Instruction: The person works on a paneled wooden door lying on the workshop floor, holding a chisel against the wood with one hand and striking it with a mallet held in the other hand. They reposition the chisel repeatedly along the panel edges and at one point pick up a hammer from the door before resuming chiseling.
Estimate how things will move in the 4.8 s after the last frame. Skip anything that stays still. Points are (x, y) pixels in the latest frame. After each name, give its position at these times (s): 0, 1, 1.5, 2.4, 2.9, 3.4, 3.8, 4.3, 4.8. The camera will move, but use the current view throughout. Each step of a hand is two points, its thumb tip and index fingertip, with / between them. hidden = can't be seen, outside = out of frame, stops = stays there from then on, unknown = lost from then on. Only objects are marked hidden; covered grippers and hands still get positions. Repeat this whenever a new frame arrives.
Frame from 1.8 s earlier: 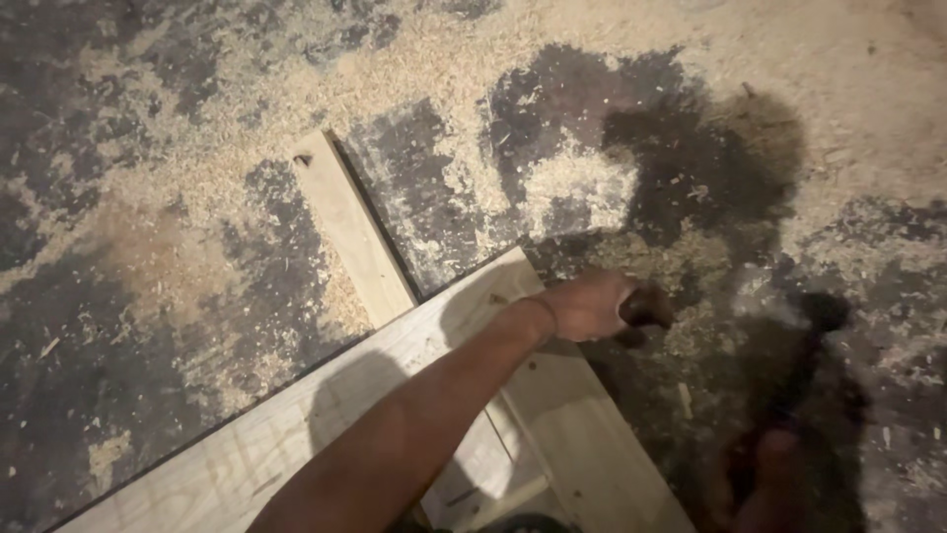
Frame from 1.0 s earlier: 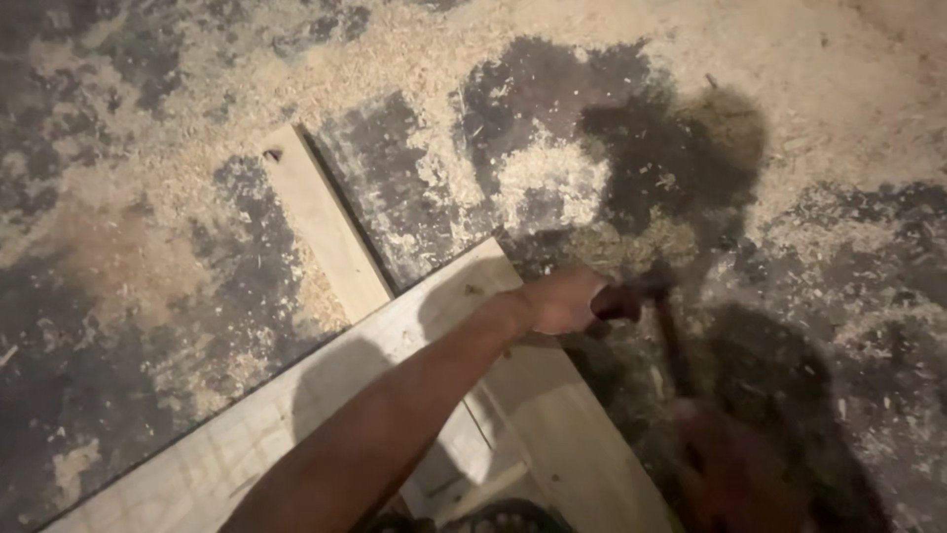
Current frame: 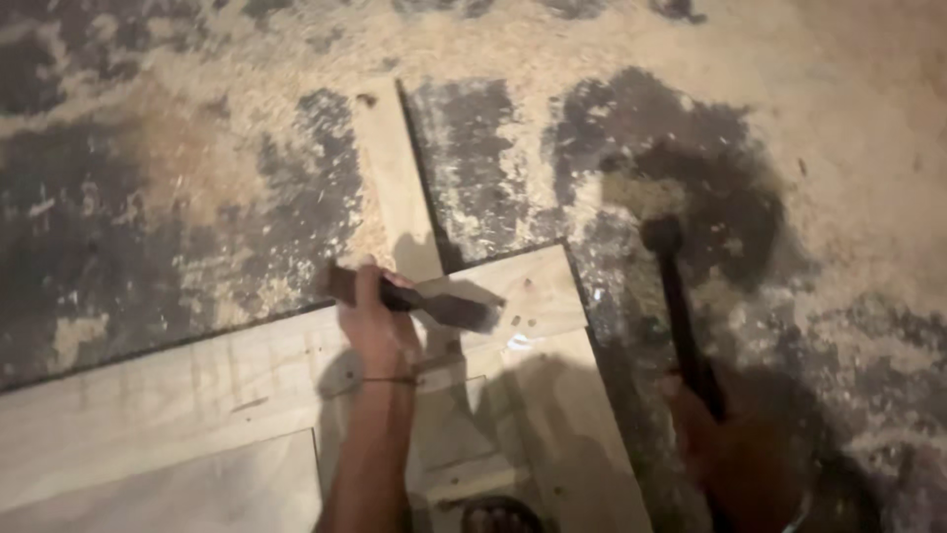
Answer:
wood-handled chisel: (408, 298) (426, 286) (425, 289) (499, 192) (586, 265) (596, 276) (607, 286) (615, 296) (613, 299)
ball-peen hammer: (700, 378) hidden hidden (673, 249) (640, 433) (628, 436) (749, 455) (742, 476) (649, 435)
left hand: (372, 258)/(359, 253) (408, 250)/(408, 252) (407, 255)/(406, 258) (529, 212)/(517, 171) (603, 293)/(622, 266) (613, 304)/(632, 267) (627, 303)/(652, 290) (617, 322)/(630, 297) (625, 329)/(640, 292)
right hand: (677, 380)/(685, 381) (368, 163)/(408, 152) (371, 163)/(405, 154) (642, 266)/(629, 275) (636, 420)/(614, 433) (626, 427)/(604, 437) (744, 448)/(710, 443) (702, 436)/(693, 440) (651, 448)/(660, 468)

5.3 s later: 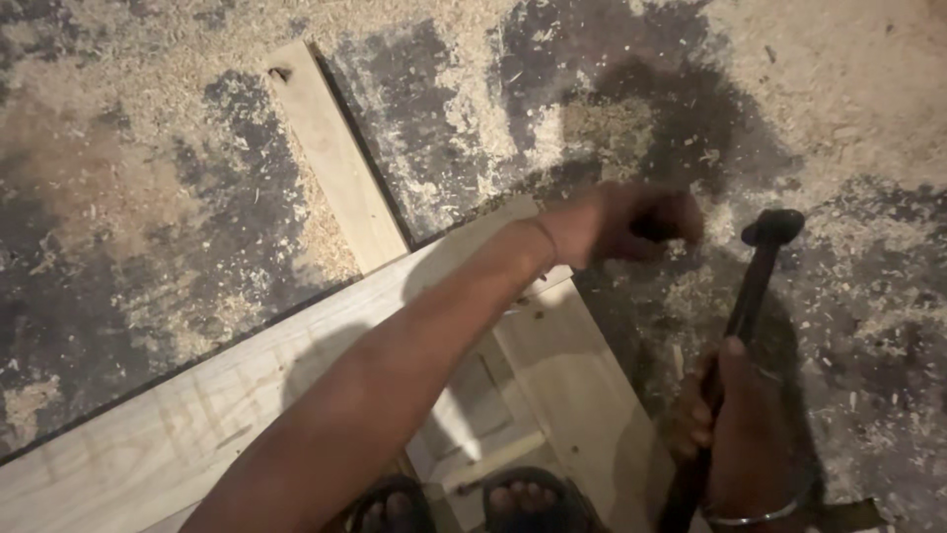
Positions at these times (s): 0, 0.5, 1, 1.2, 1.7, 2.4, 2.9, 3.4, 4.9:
wood-handled chisel: (648, 222) (661, 233) (663, 237) (661, 245) (392, 217) (414, 248) (414, 241) (412, 240) outside
ball-peen hammer: (728, 363) (752, 365) (855, 392) (750, 387) (749, 275) (284, 147) hidden hidden (358, 347)
left hand: (667, 250)/(701, 225) (658, 264)/(677, 234) (653, 267)/(661, 238) (664, 273)/(675, 245) (346, 167)/(320, 165) (392, 227)/(350, 213) (396, 222)/(368, 211) (394, 223)/(366, 210) outside
right hand: (730, 346)/(698, 376) (782, 348)/(729, 376) (834, 369)/(802, 395) (730, 377)/(730, 417) (728, 263)/(723, 299) (285, 191)/(283, 147) (296, 189)/(312, 143) (303, 170)/(321, 122) (311, 361)/(328, 364)

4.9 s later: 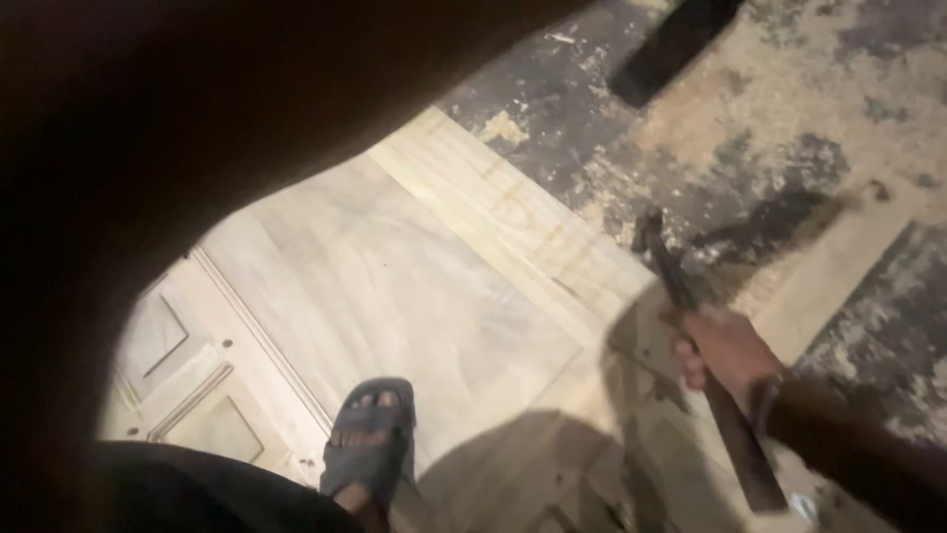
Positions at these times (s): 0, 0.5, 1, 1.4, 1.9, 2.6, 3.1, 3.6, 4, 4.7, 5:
wood-handled chisel: (695, 27) (342, 197) (188, 211) (200, 202) (155, 179) (178, 149) (201, 170) (199, 169) (210, 172) (195, 177) (192, 180)
ball-peen hammer: (704, 352) (728, 311) (559, 136) (485, 114) (452, 159) (408, 132) (391, 107) (341, 88) (343, 124) (289, 27) (284, 77)
left hand: (867, 21)/(839, 27) (384, 165)/(398, 145) (188, 163)/(200, 163) (190, 162)/(192, 155) (147, 136)/(147, 143) (192, 111)/(180, 108) (216, 144)/(209, 140) (216, 146)/(212, 139) (224, 154)/(227, 140) (209, 152)/(208, 145) (207, 156)/(205, 150)
right hand: (672, 316)/(669, 329) (696, 314)/(710, 313) (537, 168)/(558, 156) (503, 169)/(514, 151) (458, 170)/(461, 155) (401, 149)/(424, 138) (378, 120)/(409, 119) (333, 95)/(360, 103) (335, 127)/(359, 125) (251, 44)/(279, 67) (271, 92)/(310, 100)

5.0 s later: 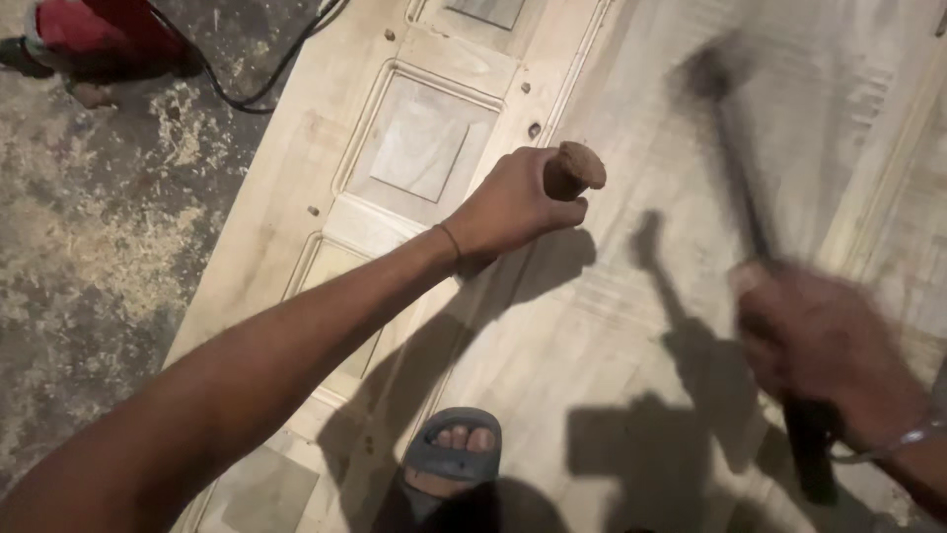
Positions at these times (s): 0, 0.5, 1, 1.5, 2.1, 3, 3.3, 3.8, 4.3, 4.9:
wood-handled chisel: (536, 201) (531, 198) (557, 196) (561, 201) (558, 202) (326, 168) (312, 208) (329, 204) (355, 205) (340, 206)
ball-peen hammer: (769, 281) (749, 312) (731, 302) (814, 254) (697, 314) (749, 233) (606, 76) (555, 34) (399, 93) (250, 37)
left hand: (582, 211)/(592, 193) (578, 207)/(585, 190) (602, 201)/(615, 182) (599, 211)/(601, 195) (596, 214)/(595, 194) (303, 120)/(294, 112) (281, 173)/(271, 173) (279, 169)/(277, 162) (314, 175)/(300, 167) (318, 175)/(299, 172)
right hand: (731, 272)/(739, 325) (728, 303)/(747, 357) (721, 274)/(721, 335) (801, 258)/(750, 307) (699, 274)/(710, 335) (714, 243)/(745, 286) (576, 112)/(627, 134) (531, 66)/(582, 87) (360, 109)/(415, 132) (226, 92)/(245, 51)

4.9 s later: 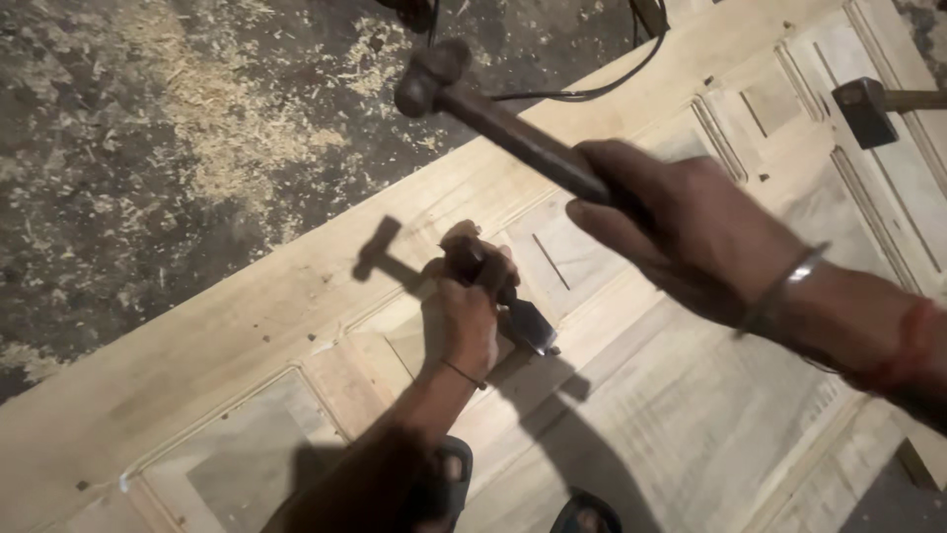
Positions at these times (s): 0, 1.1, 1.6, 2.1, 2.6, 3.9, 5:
wood-handled chisel: (503, 290) (507, 297) (505, 295) (517, 326) (413, 209) (397, 192) (416, 207)
ball-peen hammer: (629, 204) (672, 207) (680, 201) (673, 222) (692, 173) (701, 267) (452, 156)
left hand: (507, 258)/(483, 237) (487, 247)/(498, 251) (484, 247)/(495, 251) (501, 274)/(505, 273) (397, 153)/(388, 168) (370, 136)/(368, 153) (397, 172)/(396, 173)
right hand: (587, 224)/(591, 188) (589, 211)/(583, 201) (570, 195)/(582, 198) (610, 237)/(589, 219) (642, 200)/(665, 210) (655, 235)/(655, 268) (375, 207)/(240, 62)

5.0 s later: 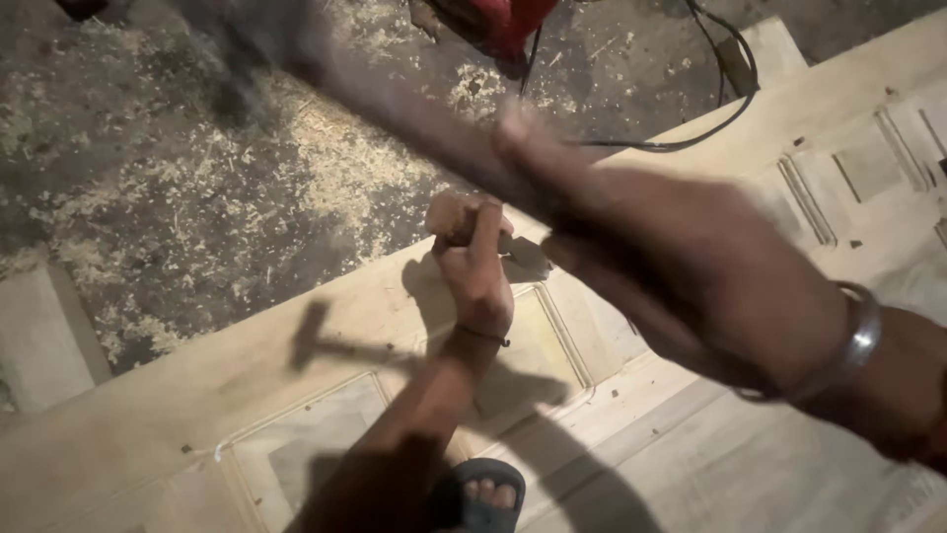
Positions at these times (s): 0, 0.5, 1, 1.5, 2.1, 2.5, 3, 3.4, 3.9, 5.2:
wood-handled chisel: (499, 240) (502, 252) (499, 261) (464, 250) (474, 258) (457, 259) (467, 258) (580, 164) (674, 278) (651, 262)
ball-peen hammer: (577, 215) (663, 292) (674, 280) (692, 284) (634, 240) (613, 264) (616, 263) (844, 353) (764, 437) (856, 385)
left hand: (486, 208)/(484, 208) (499, 213)/(500, 224) (508, 228)/(498, 231) (456, 227)/(455, 231) (455, 230)/(443, 219) (453, 242)/(438, 208) (462, 230)/(452, 228) (648, 136)/(626, 112) (713, 308)/(719, 297) (677, 289)/(684, 274)
right hand: (507, 248)/(432, 136) (591, 299)/(532, 246) (621, 315)/(568, 245) (640, 308)/(618, 219) (531, 252)/(477, 229) (528, 259)/(438, 244) (536, 262)/(479, 218) (821, 347)/(820, 315) (761, 434)/(752, 407) (806, 392)/(779, 405)

